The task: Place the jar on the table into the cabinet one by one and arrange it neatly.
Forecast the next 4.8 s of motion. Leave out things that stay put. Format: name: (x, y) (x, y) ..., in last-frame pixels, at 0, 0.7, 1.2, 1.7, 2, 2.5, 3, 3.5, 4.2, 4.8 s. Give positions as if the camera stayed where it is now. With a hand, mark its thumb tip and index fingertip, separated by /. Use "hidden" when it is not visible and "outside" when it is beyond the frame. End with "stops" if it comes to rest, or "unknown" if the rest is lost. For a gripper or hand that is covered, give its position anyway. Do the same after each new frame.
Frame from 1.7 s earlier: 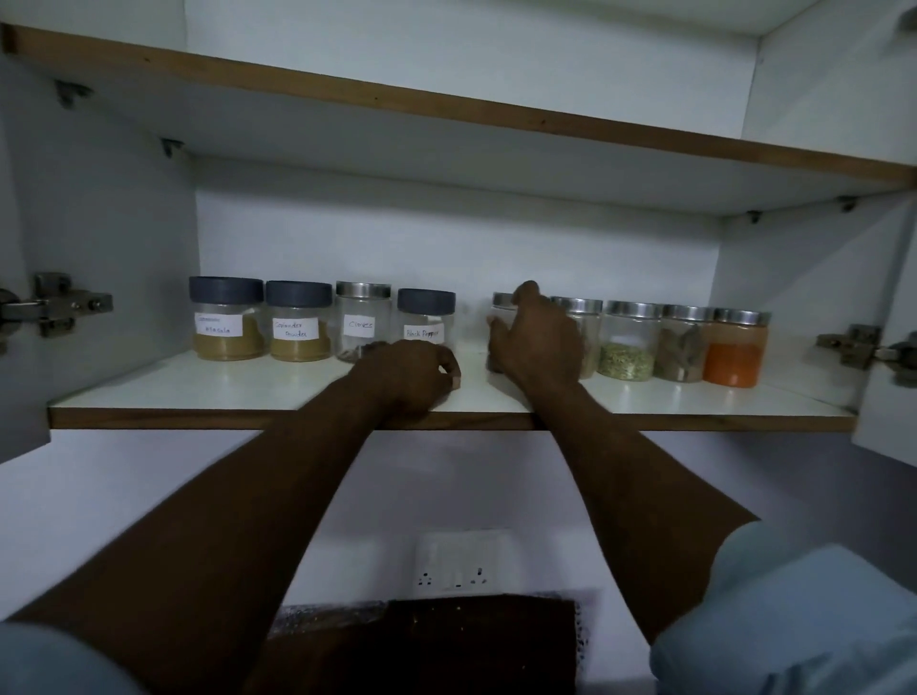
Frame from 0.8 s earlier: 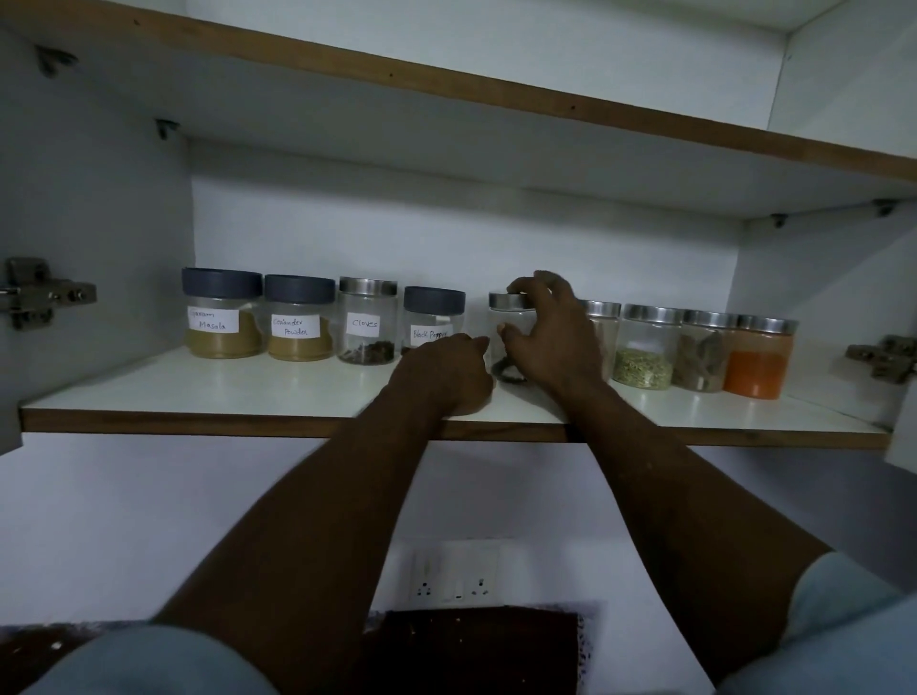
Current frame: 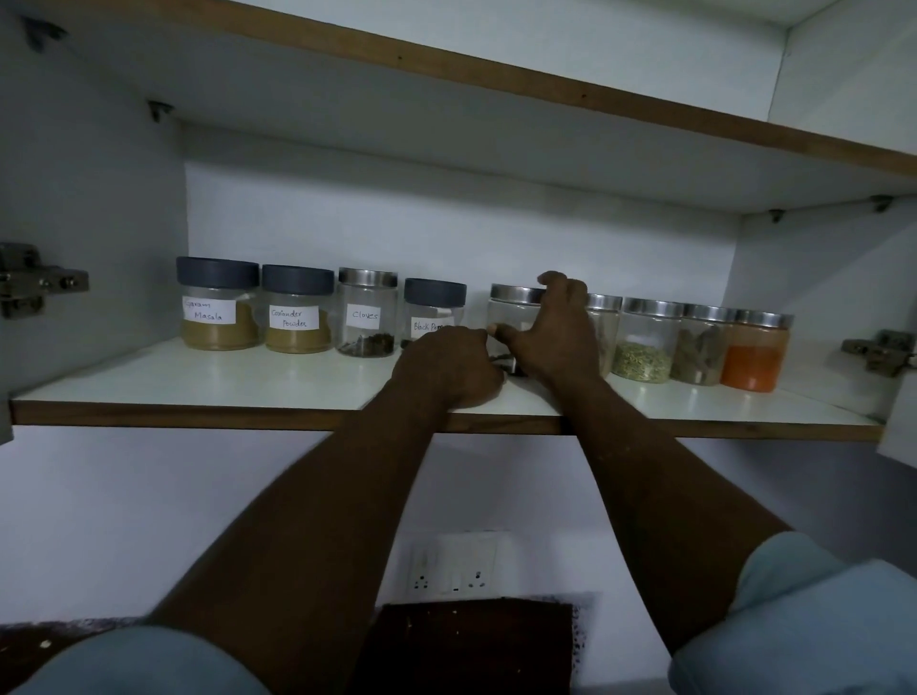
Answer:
steel-lidded black pepper jar: (513, 328) (506, 326) (503, 323) (501, 324) stops
steel-lidded cinnamon jar: (605, 331) (605, 331) (605, 331) (605, 331) (605, 331) (605, 331) (581, 321) (567, 329) (572, 332) (562, 331)
left hand: (502, 369)/(486, 340) (502, 369)/(479, 340) (510, 367)/(486, 340) (520, 371)/(490, 346) (517, 369)/(483, 347) (518, 368)/(487, 350) (495, 373)/(516, 374) (529, 370)/(533, 377) (539, 372)/(539, 360) (576, 382)/(536, 365)
right hand: (491, 327)/(539, 280) (489, 349)/(528, 316) (487, 352)/(527, 327) (497, 353)/(533, 328) (496, 352)/(525, 330) (498, 355)/(528, 330) (570, 321)/(609, 274) (542, 327)/(602, 293) (550, 341)/(593, 288) (552, 346)/(584, 313)

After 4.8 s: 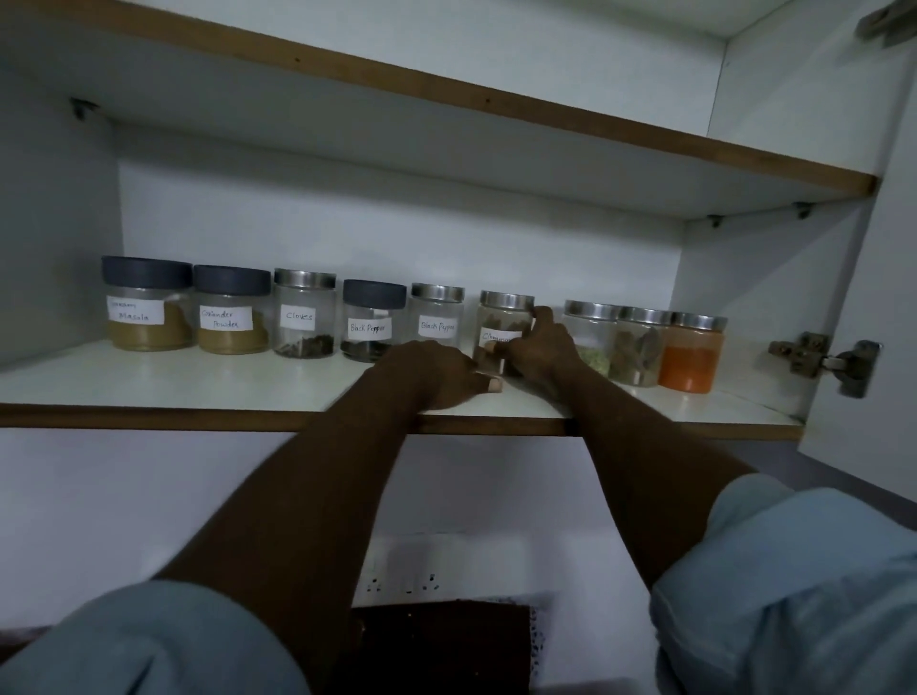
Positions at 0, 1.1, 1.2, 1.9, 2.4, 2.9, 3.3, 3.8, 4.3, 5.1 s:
steel-lidded green fennel jar: (589, 337) (589, 337) (589, 337) (578, 331) (568, 335) (555, 337) (556, 337) (557, 337) (549, 336) (543, 334)
left hand: (504, 382)/(474, 366) (500, 372)/(475, 357) (500, 372)/(477, 356) (516, 378)/(502, 359) (543, 378)/(520, 375) (541, 377)/(515, 372) (541, 378)/(521, 364) stops
right hand: (490, 347)/(524, 315) (488, 342)/(515, 326) (488, 342)/(515, 326) (551, 335)/(607, 282) (539, 351)/(589, 297) (538, 339)/(569, 295) (544, 344)/(581, 307) (542, 349)/(581, 314) (538, 356)/(576, 316) (537, 363)/(572, 328)

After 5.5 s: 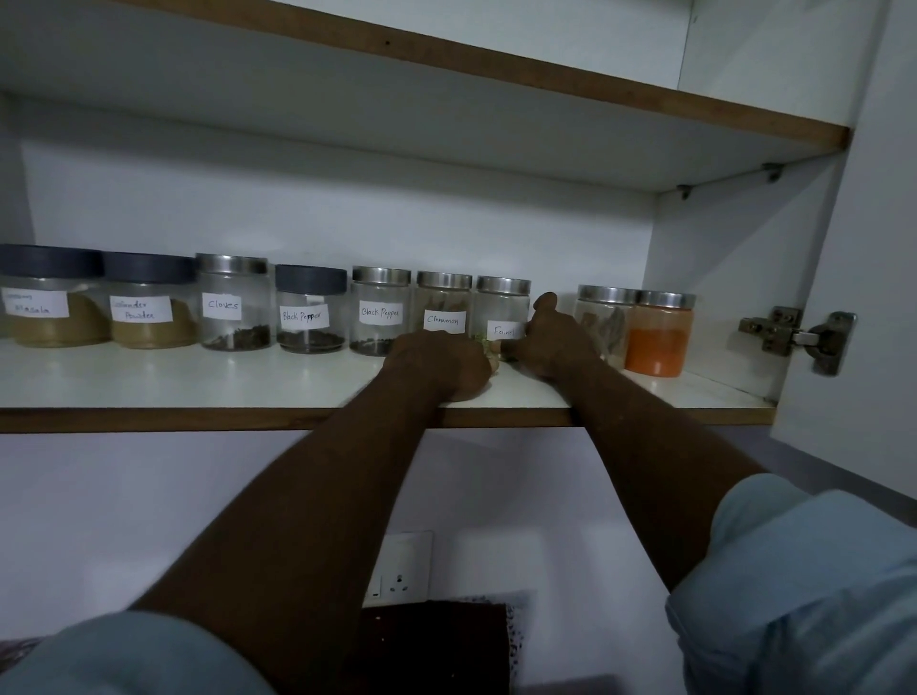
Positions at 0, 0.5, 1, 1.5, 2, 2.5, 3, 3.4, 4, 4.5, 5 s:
steel-lidded cinnamon jar: (603, 324) (603, 324) (603, 324) (590, 324) (572, 323) (574, 323) (571, 323) (570, 324) (567, 322) (559, 321) (558, 320)
left hand: (496, 366)/(476, 358) (498, 361)/(480, 355) (531, 369)/(511, 371) (581, 372)/(535, 363) (575, 370)/(517, 364) (574, 370)/(515, 368) (559, 365)/(511, 353) (560, 366)/(519, 362) (568, 368)/(529, 362) stops
right hand: (495, 349)/(534, 311) (492, 344)/(542, 307) (557, 351)/(596, 300) (568, 332)/(610, 282) (560, 327)/(590, 284) (541, 324)/(600, 279) (544, 315)/(596, 284) (548, 321)/(587, 293) (541, 345)/(588, 303) (551, 348)/(582, 308) (554, 350)/(579, 307)

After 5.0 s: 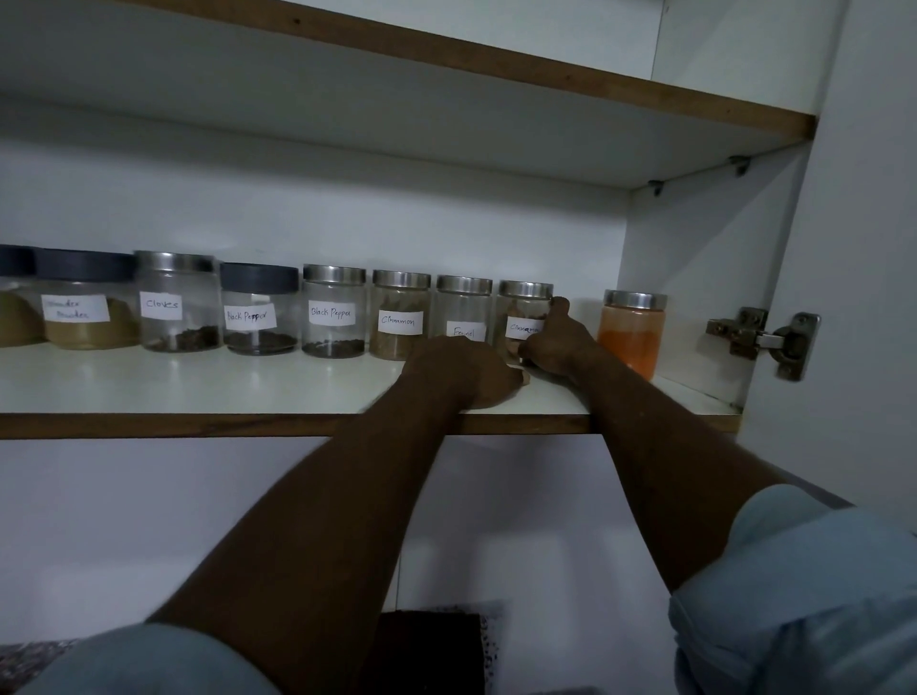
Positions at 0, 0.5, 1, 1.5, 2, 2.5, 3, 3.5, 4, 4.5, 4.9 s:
steel-lidded jar of orange powder: (630, 334) (630, 334) (630, 334) (613, 331) (600, 330) (607, 332) (609, 331) (588, 327) (583, 325) stops
left hand: (526, 372)/(490, 362) (530, 373)/(491, 362) (541, 376)/(506, 360) (543, 377)/(510, 357) (541, 366)/(525, 359) (566, 366)/(551, 358) (573, 370)/(552, 367) (585, 373)/(559, 369) (584, 374)/(554, 371) stops
right hand: (518, 352)/(547, 308) (518, 352)/(545, 306) (560, 309)/(583, 279) (590, 339)/(638, 292) (567, 336)/(630, 290) (567, 333)/(634, 303) (573, 340)/(644, 310) (574, 353)/(616, 326) (566, 356)/(610, 323) (568, 360)/(605, 340) (569, 361)/(607, 342)

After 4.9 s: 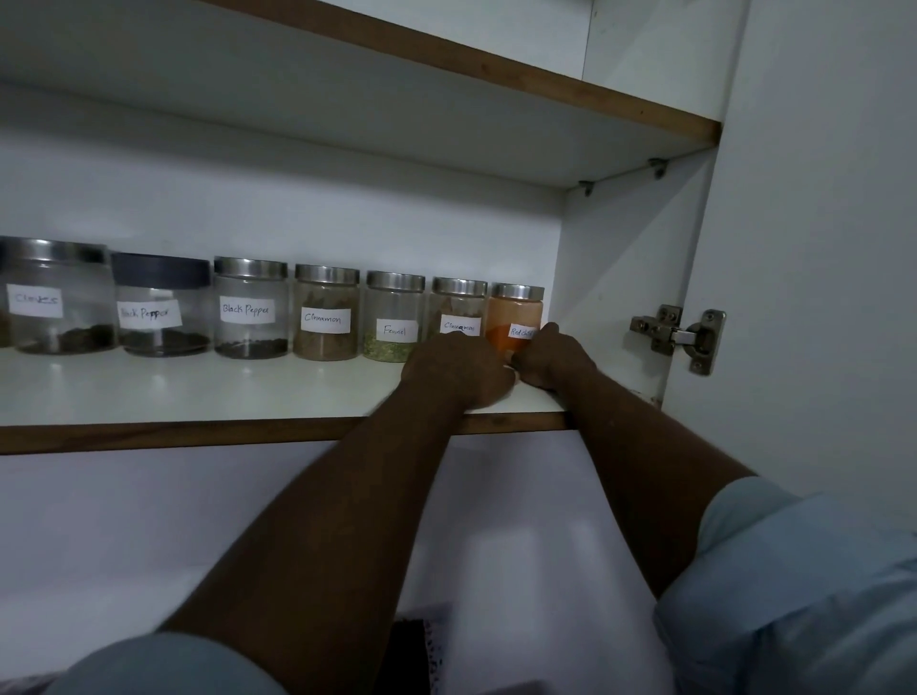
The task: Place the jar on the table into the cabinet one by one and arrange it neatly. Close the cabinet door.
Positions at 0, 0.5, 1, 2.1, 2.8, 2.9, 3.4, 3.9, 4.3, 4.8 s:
wooden cabinet door with white inside: (815, 244) (815, 244) (815, 244) (815, 244) (815, 244) (815, 244) (815, 244) (815, 244) outside outside
left hand: (514, 370)/(485, 366) (496, 374)/(463, 365) (473, 377)/(432, 378) (473, 380)/(413, 384) (467, 423)/(426, 391) (472, 451)/(440, 418) outside unknown
right hand: (504, 359)/(542, 340) (505, 363)/(543, 339) (508, 372)/(529, 328) (500, 368)/(516, 376) (501, 436)/(513, 396) (510, 458)/(524, 417) outside unknown

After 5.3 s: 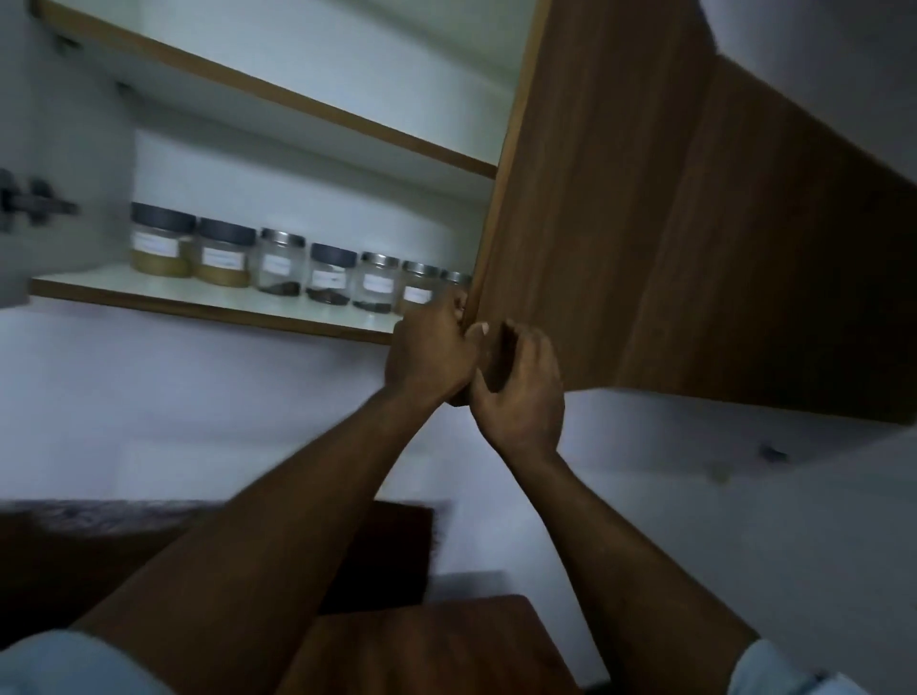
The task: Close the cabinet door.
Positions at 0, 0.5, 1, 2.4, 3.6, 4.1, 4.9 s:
wooden cabinet door with white inside: (587, 193) (548, 220) (533, 232) (554, 207) stops
wooden cabinet door with white inside: (13, 158) (13, 158) (13, 158) outside (248, 159) (249, 164) (215, 137)
left hand: (484, 321)/(467, 309) (405, 313)/(397, 310) (399, 324)/(397, 308) unknown
right hand: (470, 353)/(507, 325) (421, 352)/(450, 308) (406, 353)/(430, 316) outside (392, 303)/(420, 257) (393, 305)/(413, 268) (383, 361)/(417, 313)

